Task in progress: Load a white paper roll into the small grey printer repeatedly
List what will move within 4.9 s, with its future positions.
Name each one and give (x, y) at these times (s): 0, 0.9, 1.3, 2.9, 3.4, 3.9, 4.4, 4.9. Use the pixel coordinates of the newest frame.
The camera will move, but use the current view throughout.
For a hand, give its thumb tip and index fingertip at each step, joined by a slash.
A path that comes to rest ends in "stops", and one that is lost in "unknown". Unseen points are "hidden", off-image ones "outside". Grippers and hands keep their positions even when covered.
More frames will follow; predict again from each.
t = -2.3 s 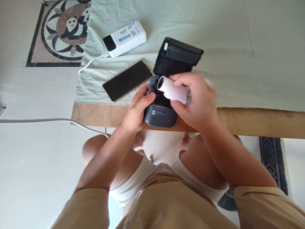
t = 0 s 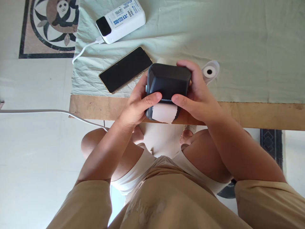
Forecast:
small grey printer: (166, 90) (167, 91) (167, 90) (171, 91) (172, 91) (172, 91) (172, 92) (168, 93)
white paper roll with wide core: hidden hidden hidden (274, 46) (239, 66) (243, 69) stops
white paper roll with narrow core: (209, 72) (209, 72) (209, 72) (209, 72) (209, 72) (206, 74) (232, 60) (183, 81)
left hand: (161, 89)/(160, 77) (149, 81)/(164, 75) (149, 74)/(159, 77) (155, 81)/(164, 73) (154, 79)/(166, 73) (151, 77)/(165, 72) (155, 79)/(166, 73) (154, 81)/(164, 74)
right hand: (169, 99)/(173, 66) (171, 95)/(176, 62) (175, 98)/(174, 70) (267, 46)/(238, 56) (217, 83)/(238, 60) (191, 89)/(197, 61) (223, 75)/(237, 45) (184, 93)/(171, 77)

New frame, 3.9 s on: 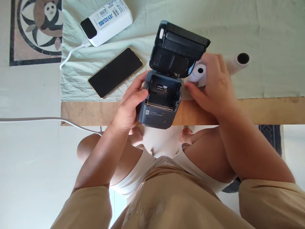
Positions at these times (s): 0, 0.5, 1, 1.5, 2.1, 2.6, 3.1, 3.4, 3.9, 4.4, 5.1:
small grey printer: (163, 94) (163, 94) (159, 96) (160, 97) (164, 93) (163, 96) (163, 95) (162, 96) (156, 93) (156, 92) (165, 91)
white paper roll with narrow core: (197, 73) (222, 58) (168, 87) (163, 94) (164, 104) (163, 111) hidden hidden hidden (152, 109) (163, 102)
left hand: (138, 80)/(155, 74) (144, 83)/(156, 74) (142, 85)/(154, 76) (144, 85)/(156, 75) (158, 110)/(157, 76) (162, 118)/(154, 71) (152, 104)/(150, 69) (151, 98)/(155, 76) (128, 74)/(147, 73) (129, 75)/(153, 79) (151, 90)/(163, 82)
right hand: (184, 88)/(188, 59) (215, 74)/(227, 41) (174, 96)/(157, 81) (170, 92)/(166, 101) (195, 87)/(192, 66) (168, 100)/(175, 97) (165, 104)/(164, 74) (163, 108)/(161, 74) (168, 102)/(163, 76) (169, 99)/(171, 78) (166, 102)/(162, 93)

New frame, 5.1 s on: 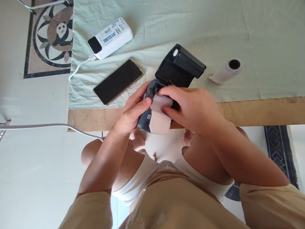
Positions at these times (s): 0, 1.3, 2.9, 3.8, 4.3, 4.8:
small grey printer: (162, 97) (155, 97) (158, 97) (154, 96) (158, 97) (157, 98)
white paper roll with wide core: (227, 71) (227, 71) hidden (152, 107) (159, 109) hidden
white paper roll with narrow core: (161, 107) (202, 73) (194, 80) stops
left hand: (148, 97)/(160, 89) (143, 89)/(150, 84) (143, 91)/(151, 84) (147, 100)/(152, 88) (154, 112)/(148, 80) unknown
right hand: (164, 107)/(160, 99) (188, 77)/(198, 73) unknown

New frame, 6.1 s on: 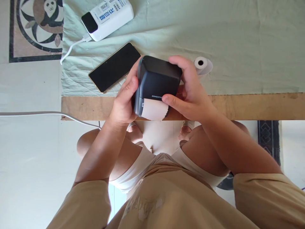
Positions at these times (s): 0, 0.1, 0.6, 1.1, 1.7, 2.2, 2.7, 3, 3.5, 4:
small grey printer: (157, 86) (157, 86) (155, 87) (155, 87) (162, 81) (158, 82) stops
white paper roll with wide core: hidden hidden hidden hidden (168, 88) hidden (266, 40) (241, 47) stops
white paper roll with narrow core: (202, 66) (202, 66) (202, 66) (202, 66) (202, 66) (202, 66) (202, 66) (202, 66) (196, 64) (203, 51)
left hand: (129, 72)/(147, 62) (131, 73)/(147, 68) (131, 74)/(145, 72) (137, 79)/(145, 71) (141, 83)/(156, 72) (135, 78)/(141, 63) (138, 78)/(146, 66) (138, 79)/(146, 65) (137, 78)/(145, 66) (136, 77)/(147, 64)
right hand: (161, 99)/(163, 62) (160, 97)/(162, 62) (158, 104)/(157, 70) (156, 105)/(157, 64) (168, 78)/(176, 78) (195, 77)/(197, 59) (231, 58)/(245, 38) (232, 67)/(244, 21) (187, 76)/(192, 47) (200, 54)/(204, 36)

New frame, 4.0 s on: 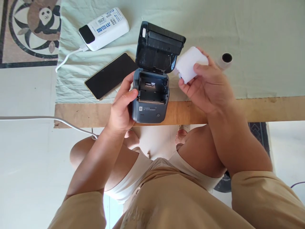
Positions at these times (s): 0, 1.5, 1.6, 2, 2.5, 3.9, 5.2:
small grey printer: (152, 88) (152, 89) (153, 89) (153, 93) (153, 92) (153, 94) (152, 95)
white paper roll with narrow core: (192, 64) hidden (195, 65) (162, 84) (154, 90) hidden hidden
left hand: (132, 86)/(142, 73) (133, 85)/(142, 75) (132, 84)/(143, 75) (135, 89)/(141, 76) (135, 91)/(144, 77) (149, 111)/(144, 76) (120, 82)/(143, 76)

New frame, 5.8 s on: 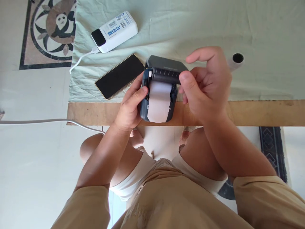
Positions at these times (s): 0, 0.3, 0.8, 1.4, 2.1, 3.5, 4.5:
white paper roll with wide core: (235, 62) (235, 62) (235, 62) (235, 62) (239, 57) (159, 104) hidden
white paper roll with narrow core: (160, 99) (162, 100) (220, 73) (195, 79) (199, 77) stops
left hand: (141, 84)/(152, 75) (146, 92)/(157, 76) (148, 81)/(141, 67) (146, 84)/(144, 71) (145, 83)/(148, 73) (159, 103)/(151, 73) (154, 100)/(152, 81)
right hand: (178, 74)/(185, 66) (168, 90)/(172, 88) (215, 69)/(204, 63) (193, 87)/(198, 67) (235, 68)/(240, 47) (178, 92)/(174, 78) (157, 105)/(162, 70)

